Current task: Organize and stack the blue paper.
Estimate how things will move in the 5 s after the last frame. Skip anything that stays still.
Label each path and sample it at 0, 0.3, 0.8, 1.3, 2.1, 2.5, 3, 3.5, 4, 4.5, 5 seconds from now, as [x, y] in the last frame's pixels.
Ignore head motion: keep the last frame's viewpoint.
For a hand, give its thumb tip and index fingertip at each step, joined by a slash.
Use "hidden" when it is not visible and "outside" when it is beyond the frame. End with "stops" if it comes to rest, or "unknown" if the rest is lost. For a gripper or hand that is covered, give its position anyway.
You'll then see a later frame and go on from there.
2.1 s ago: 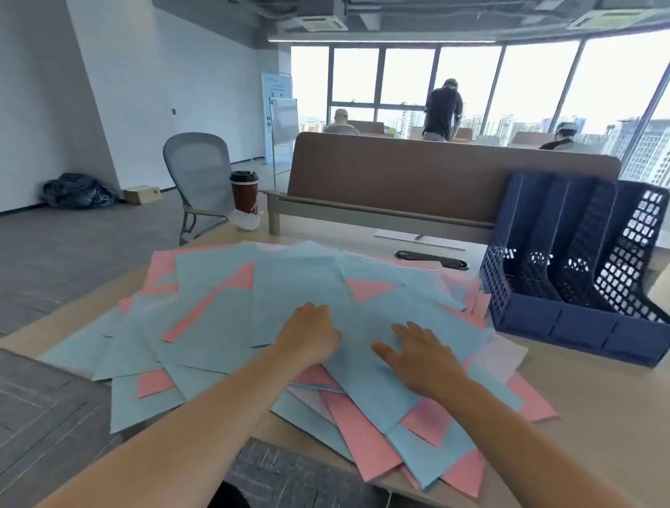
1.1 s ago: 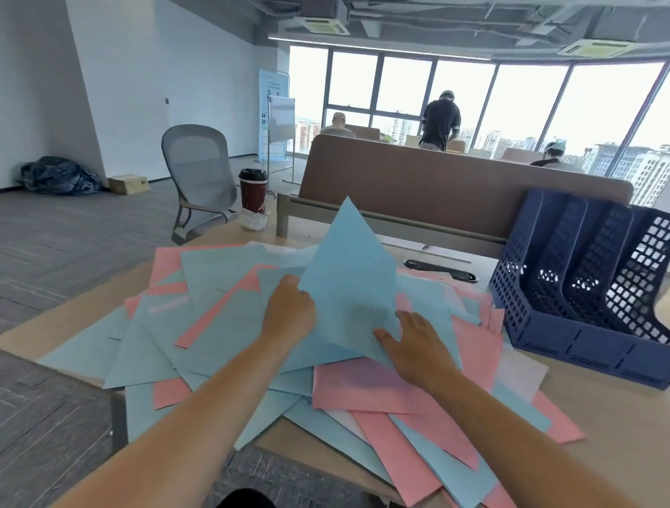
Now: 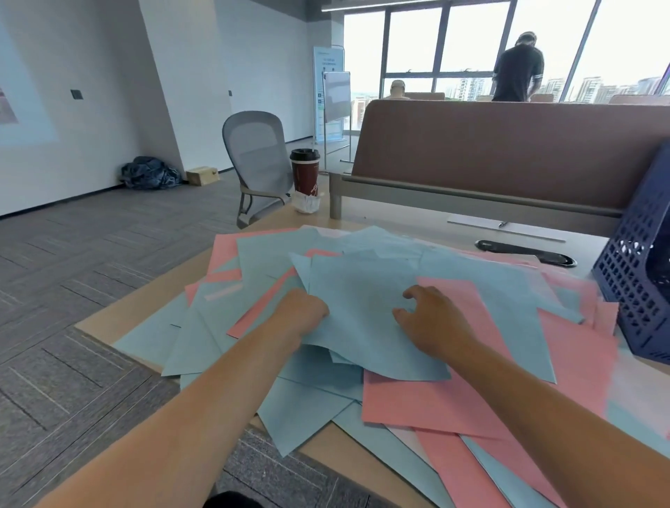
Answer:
stack of blue paper sheets: [364, 314] [361, 305] [400, 324] [410, 319] [485, 347] [503, 360] [490, 342] [475, 324] [464, 324] [403, 284] [399, 296]
pink paper sheet: [440, 388] [440, 388] [507, 388] [517, 404] [643, 469] [653, 507] outside [629, 412] stops
left hand: [327, 312]/[325, 303] [314, 306]/[322, 284] [347, 319]/[361, 312] [355, 317]/[365, 306] [427, 335]/[432, 327] [441, 346]/[452, 344] [429, 333]/[439, 337] [417, 312]/[421, 310] [411, 308]/[417, 308] [365, 283]/[369, 279] [361, 285]/[364, 281]
right hand: [397, 308]/[406, 295] [418, 315]/[435, 308] [481, 325]/[487, 334] [497, 317]/[495, 323] outside/[666, 365] [569, 377]/[584, 366] [572, 357]/[591, 365] [496, 323]/[521, 326] [495, 318]/[521, 326] [434, 300]/[453, 302] [433, 298]/[452, 298]

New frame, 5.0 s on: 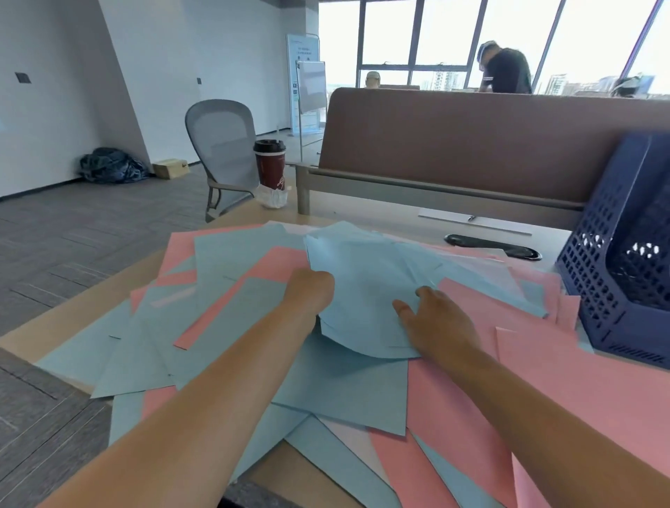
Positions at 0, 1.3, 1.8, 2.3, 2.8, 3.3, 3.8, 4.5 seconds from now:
stack of blue paper sheets: [364, 296] [300, 341] [309, 322] [309, 308] [317, 338] [283, 282] [267, 303] [280, 298]
pink paper sheet: [267, 269] [267, 269] [267, 269] [267, 269] [267, 269] [267, 269] [349, 272] [356, 344]
left hand: [324, 286]/[328, 281] [242, 332]/[248, 315] [237, 329]/[253, 301] [233, 319]/[248, 309] [249, 343]/[260, 338] [234, 310]/[228, 308] [203, 316]/[212, 311] [220, 319]/[225, 309]
right hand: [398, 298]/[419, 297] [340, 335]/[370, 335] [389, 320]/[387, 316] [412, 315]/[408, 321] [382, 344]/[393, 346] [341, 304]/[340, 313] [325, 288]/[329, 295] [359, 310]/[368, 321]

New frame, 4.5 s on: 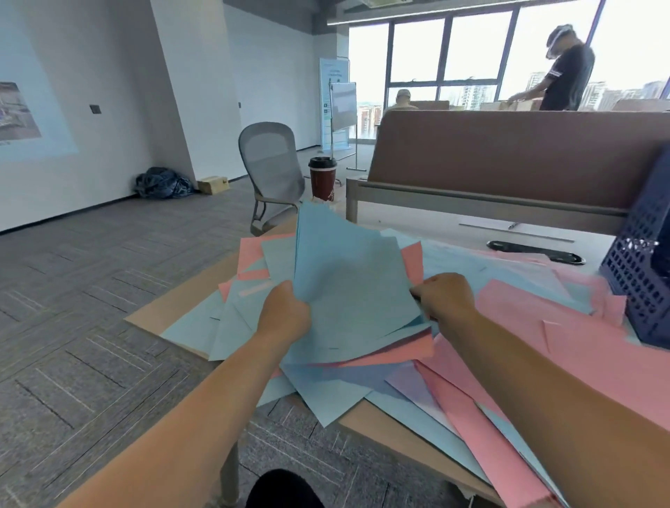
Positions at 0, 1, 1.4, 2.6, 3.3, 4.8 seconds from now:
stack of blue paper sheets: [351, 288] [468, 299] [402, 280] [364, 266] [356, 276] [325, 256]
pink paper sheet: [403, 340] [547, 332] stops
left hand: [303, 303]/[305, 297] [409, 328]/[414, 315] [358, 286]/[364, 278] [333, 268]/[330, 259] [315, 273]/[313, 260] [273, 275]/[276, 276]
right hand: [418, 300]/[428, 309] [535, 310]/[550, 330] [453, 295]/[452, 296] [410, 270]/[415, 275] [408, 257]/[416, 254] [369, 262]/[367, 266]

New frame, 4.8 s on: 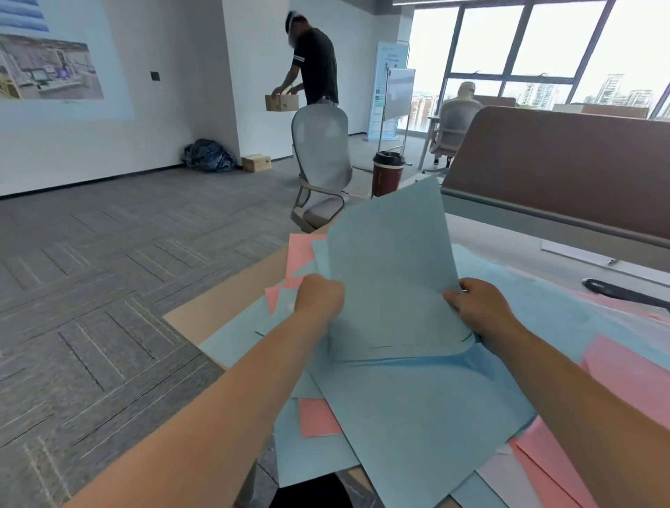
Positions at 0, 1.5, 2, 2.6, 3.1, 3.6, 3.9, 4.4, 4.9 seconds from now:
stack of blue paper sheets: [396, 278] [417, 306] [415, 390] [417, 377] [434, 363] [413, 319] [396, 316] [408, 339] [441, 350]
left hand: [330, 292]/[335, 294] [353, 297]/[356, 292] [344, 387]/[329, 398] [353, 379]/[345, 376] [376, 375]/[372, 343] [357, 323]/[364, 297] [337, 316]/[345, 291] [338, 346]/[340, 330] [377, 375]/[374, 371]
right hand: [448, 293]/[445, 297] [474, 319]/[473, 321] [469, 379]/[473, 390] [470, 375]/[473, 367] [502, 374]/[490, 363] [487, 320]/[481, 330] [481, 323]/[482, 324] [473, 333]/[478, 352] [516, 379]/[508, 369]

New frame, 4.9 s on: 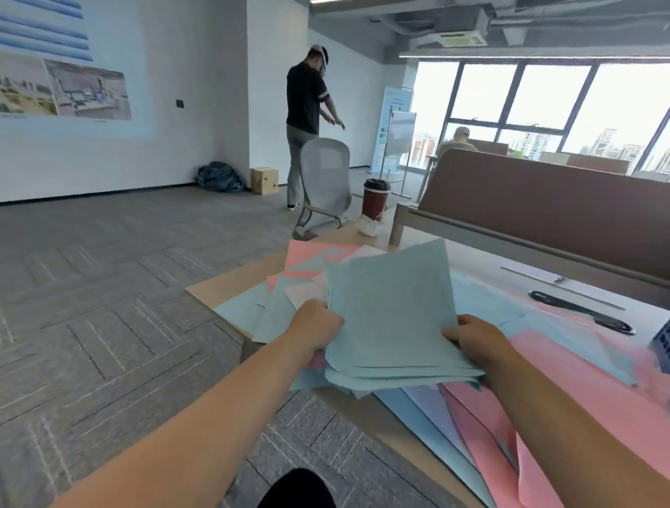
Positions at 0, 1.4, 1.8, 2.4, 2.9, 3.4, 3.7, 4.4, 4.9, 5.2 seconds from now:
stack of blue paper sheets: [393, 314] [402, 284] [411, 286] [423, 292] [421, 294] [420, 297] [426, 298] [438, 298] [439, 291] [430, 272]
left hand: [344, 325]/[343, 327] [372, 285]/[372, 280] [392, 289]/[394, 283] [404, 283]/[402, 281] [397, 281]/[391, 280] [394, 291]/[398, 285] [407, 289]/[406, 283] [403, 286]/[404, 285] [401, 287]/[409, 281] [394, 278]/[400, 272]
right hand: [446, 339]/[442, 333] [432, 277]/[445, 280] [438, 280]/[456, 286] [450, 289]/[469, 297] [460, 286]/[484, 294] [457, 289]/[482, 300] [463, 291]/[479, 303] [507, 310]/[510, 306] [501, 309]/[504, 308] [500, 288]/[499, 290]

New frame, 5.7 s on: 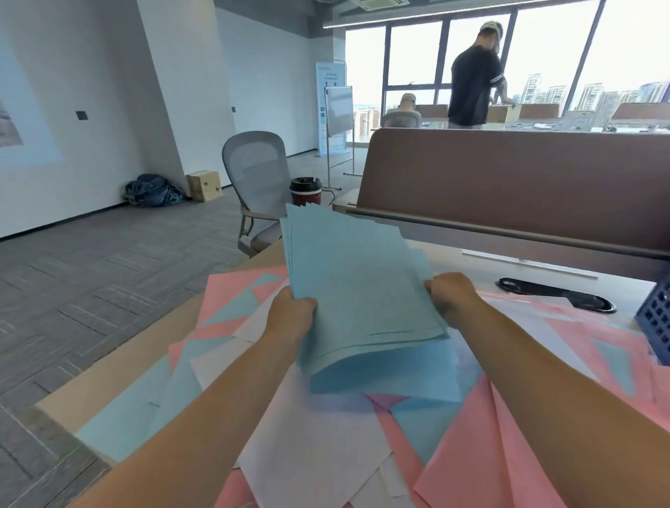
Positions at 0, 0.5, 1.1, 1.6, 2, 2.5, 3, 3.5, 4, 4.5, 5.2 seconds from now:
stack of blue paper sheets: [361, 288] [370, 326] [365, 272] [361, 275] [366, 260] [364, 271] [357, 282] [360, 290] [362, 252] [372, 261] [501, 286]
left hand: [311, 303]/[314, 289] [319, 331]/[318, 327] [305, 253]/[310, 243] [310, 238]/[304, 226] [312, 220]/[311, 210] [316, 203]/[310, 191] [306, 189]/[302, 115] [291, 193]/[270, 184] [322, 246]/[322, 237] [331, 273]/[333, 265] [460, 328]/[455, 318]
right hand: [424, 289]/[426, 295] [415, 328]/[420, 329] [429, 258]/[421, 242] [403, 260]/[404, 249] [404, 254]/[405, 249] [405, 230]/[413, 219] [414, 203]/[434, 142] [412, 218]/[416, 217] [395, 245]/[398, 253] [402, 273]/[401, 274] [584, 317]/[575, 309]

